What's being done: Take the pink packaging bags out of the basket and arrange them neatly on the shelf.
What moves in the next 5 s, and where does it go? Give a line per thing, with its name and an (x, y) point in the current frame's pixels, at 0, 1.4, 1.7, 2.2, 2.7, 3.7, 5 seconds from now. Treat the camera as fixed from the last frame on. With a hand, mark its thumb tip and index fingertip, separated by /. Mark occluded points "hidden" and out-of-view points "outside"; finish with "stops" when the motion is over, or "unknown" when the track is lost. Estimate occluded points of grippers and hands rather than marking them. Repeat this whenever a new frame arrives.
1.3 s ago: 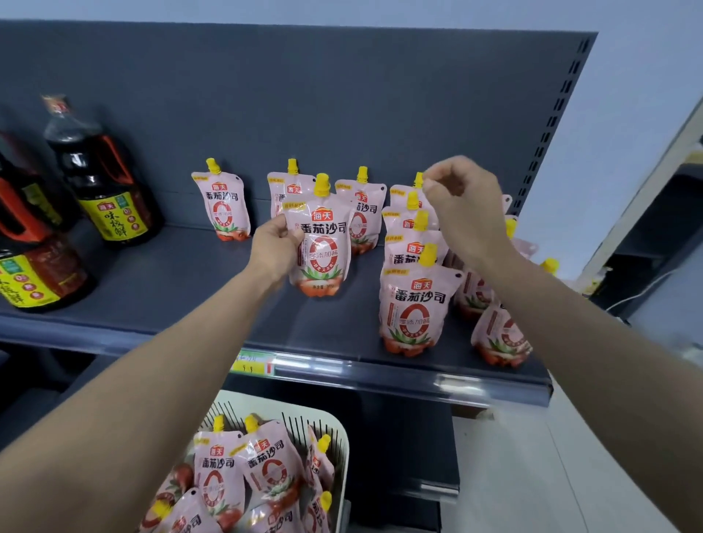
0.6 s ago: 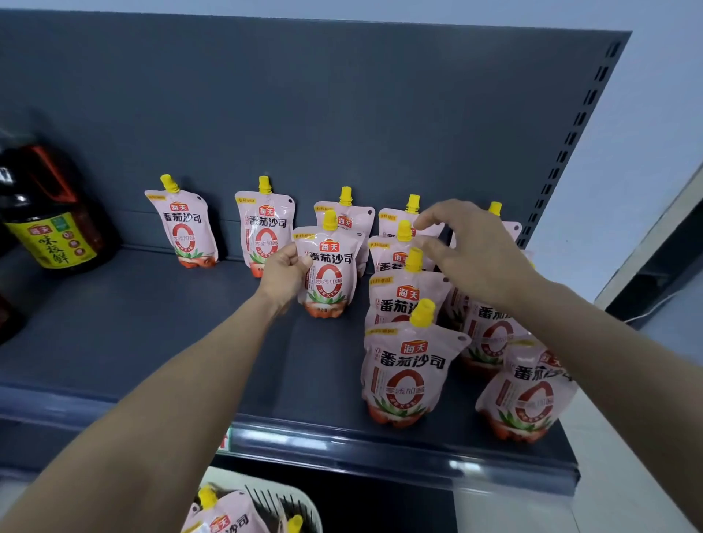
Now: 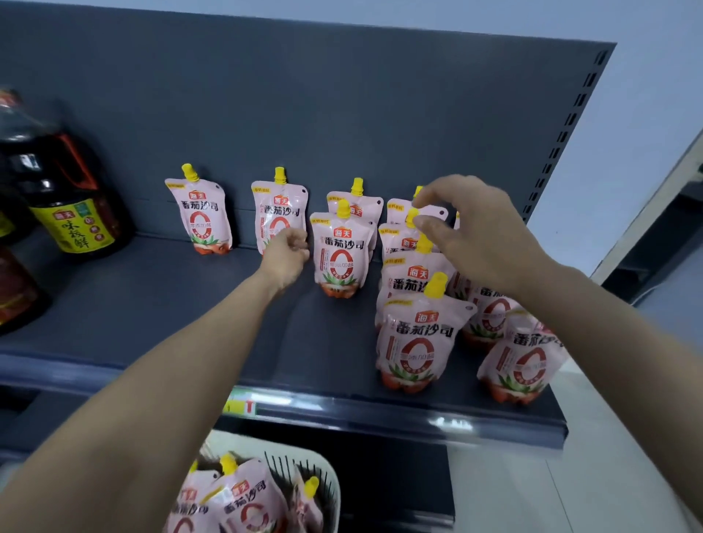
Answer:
pink ketchup pouch with yellow cap: (192, 508) (191, 530) (186, 526) (131, 469) (159, 327) (256, 309) (320, 318)
pink ketchup pouch with yellow cap: (250, 502) (238, 519) (234, 521) (177, 436) (300, 267) (325, 285) (293, 265)
left hand: (304, 252)/(309, 236) (180, 515)/(176, 502) (173, 517)/(179, 497) (116, 448)/(128, 439) (129, 307)/(141, 280) (238, 292)/(245, 274) (287, 306)/(297, 288)
right hand: (417, 211)/(410, 198) (235, 524)/(245, 505) (238, 513)/(242, 505) (191, 419)/(184, 397) (316, 248)/(320, 247) (359, 248)/(357, 247) (347, 221)/(331, 214)

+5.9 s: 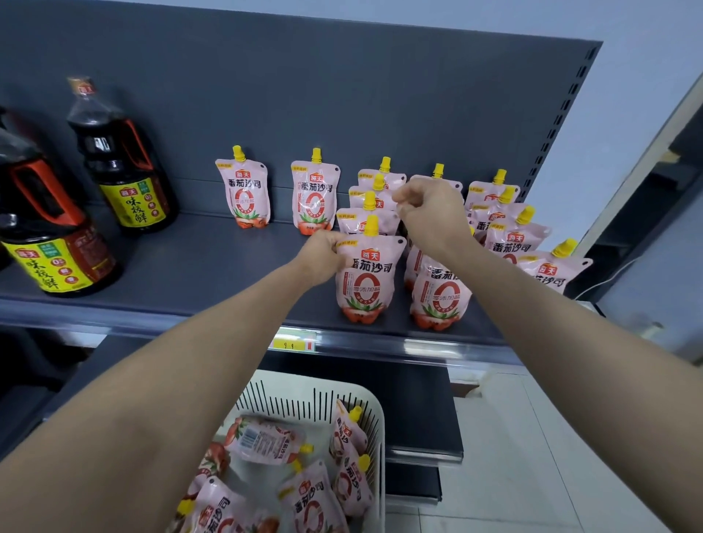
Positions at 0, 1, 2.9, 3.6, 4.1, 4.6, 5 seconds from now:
pink ketchup pouch with yellow cap: (367, 275) (369, 271) (384, 204) (364, 251) (367, 272) stops
left hand: (346, 261)/(361, 254) (356, 261)/(367, 245) (349, 266)/(356, 231) (308, 260)/(328, 239) (349, 261)/(357, 239) (329, 245)/(334, 224) (260, 371)/(272, 353)
right hand: (411, 200)/(395, 193) (416, 200)/(400, 195) (425, 157)/(419, 156) (379, 210)/(382, 220) (388, 236)/(390, 239) (388, 215)/(383, 205) (315, 365)/(318, 362)

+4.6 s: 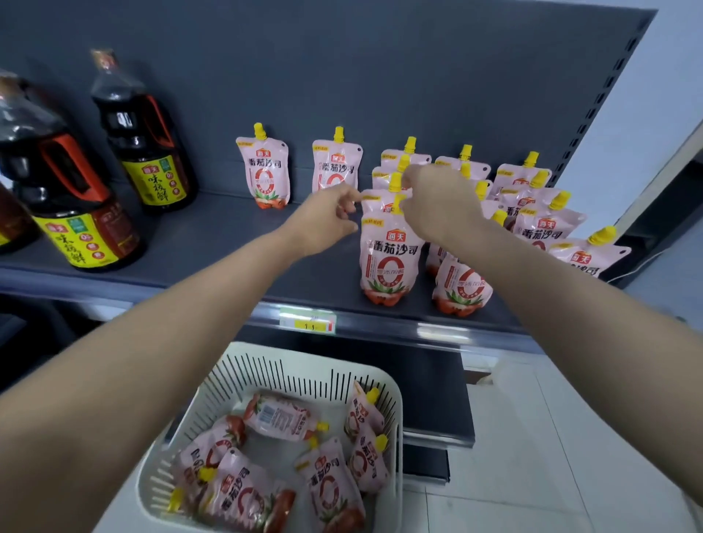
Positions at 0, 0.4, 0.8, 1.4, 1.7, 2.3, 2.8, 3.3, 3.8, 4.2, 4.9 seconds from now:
pink ketchup pouch with yellow cap: (244, 495) (244, 495) (244, 495) (244, 495) (255, 487) (238, 465) (164, 359) (258, 203) (288, 207) (294, 216) (319, 219)
pink ketchup pouch with yellow cap: (364, 412) (364, 412) (364, 412) (356, 415) (356, 413) (345, 400) (308, 237) (330, 153) (328, 181) (330, 192) (325, 171)
left hand: (354, 226)/(360, 205) (283, 350)/(295, 333) (229, 463)/(249, 425) (251, 471)/(251, 461) (239, 491)/(260, 465) (254, 442)/(272, 431) (199, 287)/(214, 294) (251, 176)/(271, 171) (278, 184)/(296, 182) (288, 192)/(304, 186) (320, 192)/(329, 167)
right hand: (418, 196)/(413, 185) (337, 346)/(339, 343) (360, 391)/(361, 389) (368, 401)/(366, 410) (360, 405)/(362, 415) (360, 386)/(357, 396) (323, 201)/(333, 206) (333, 120)/(347, 113) (330, 163)/(338, 151) (329, 156)/(340, 160) (360, 126)/(350, 129)

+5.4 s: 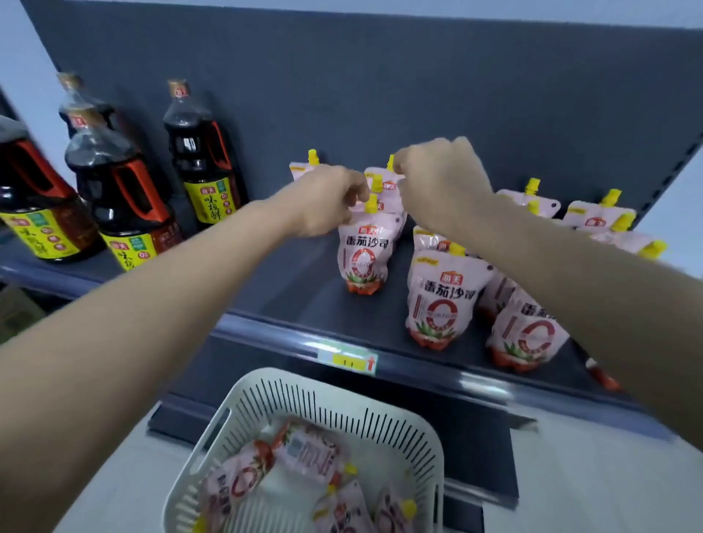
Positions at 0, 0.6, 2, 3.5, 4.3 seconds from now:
pink ketchup pouch with yellow cap: (309, 451) (309, 451) (312, 445) (282, 259) (286, 263)
pink ketchup pouch with yellow cap: (393, 513) (393, 513) (381, 457) (366, 293) (364, 290)
left hand: (351, 212)/(362, 200) (291, 452)/(305, 443) (293, 416)/(312, 419) (258, 221)/(271, 219) (260, 225)/(272, 223)
right hand: (412, 174)/(407, 183) (377, 468)/(376, 467) (388, 415)/(383, 413) (376, 245)/(370, 243) (369, 236)/(366, 213)

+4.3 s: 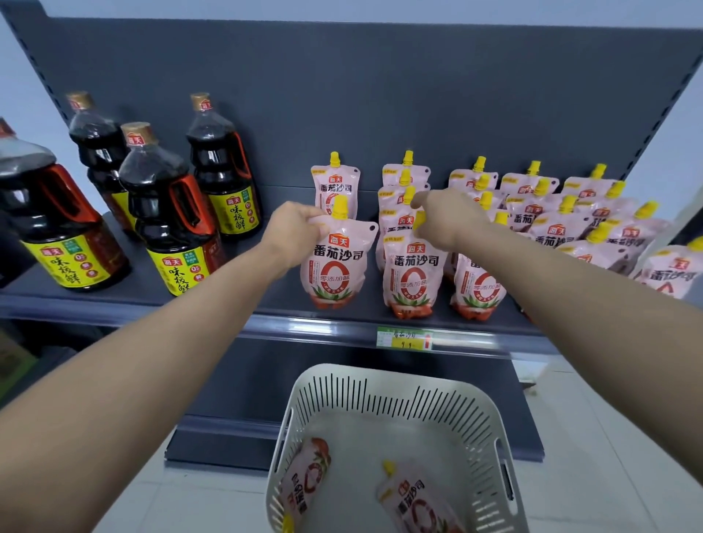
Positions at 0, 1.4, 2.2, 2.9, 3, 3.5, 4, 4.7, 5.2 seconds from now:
pink ketchup pouch with yellow cap: (335, 259) (345, 223) (337, 220) stops
pink ketchup pouch with yellow cap: (304, 478) (304, 478) (304, 478) (304, 498) (304, 495) (332, 485) (339, 430) (251, 292) (259, 263)
pink ketchup pouch with yellow cap: (417, 503) (417, 503) (417, 503) (424, 519) (423, 517) (413, 490) (405, 399) (318, 218) (323, 234)
left hand: (325, 224)/(332, 221) (330, 189)/(334, 187) (350, 324)/(359, 317) (309, 479)/(305, 449) (309, 478)/(302, 446) (319, 484)/(320, 469) (333, 402)/(340, 391) (257, 253)/(263, 246) (269, 230)/(274, 226)
right hand: (425, 223)/(415, 203) (373, 183)/(373, 180) (385, 355)/(386, 351) (411, 496)/(422, 480) (413, 494)/(422, 481) (420, 458)/(415, 465) (425, 366)/(410, 365) (346, 184)/(338, 186) (348, 205)/(347, 201)

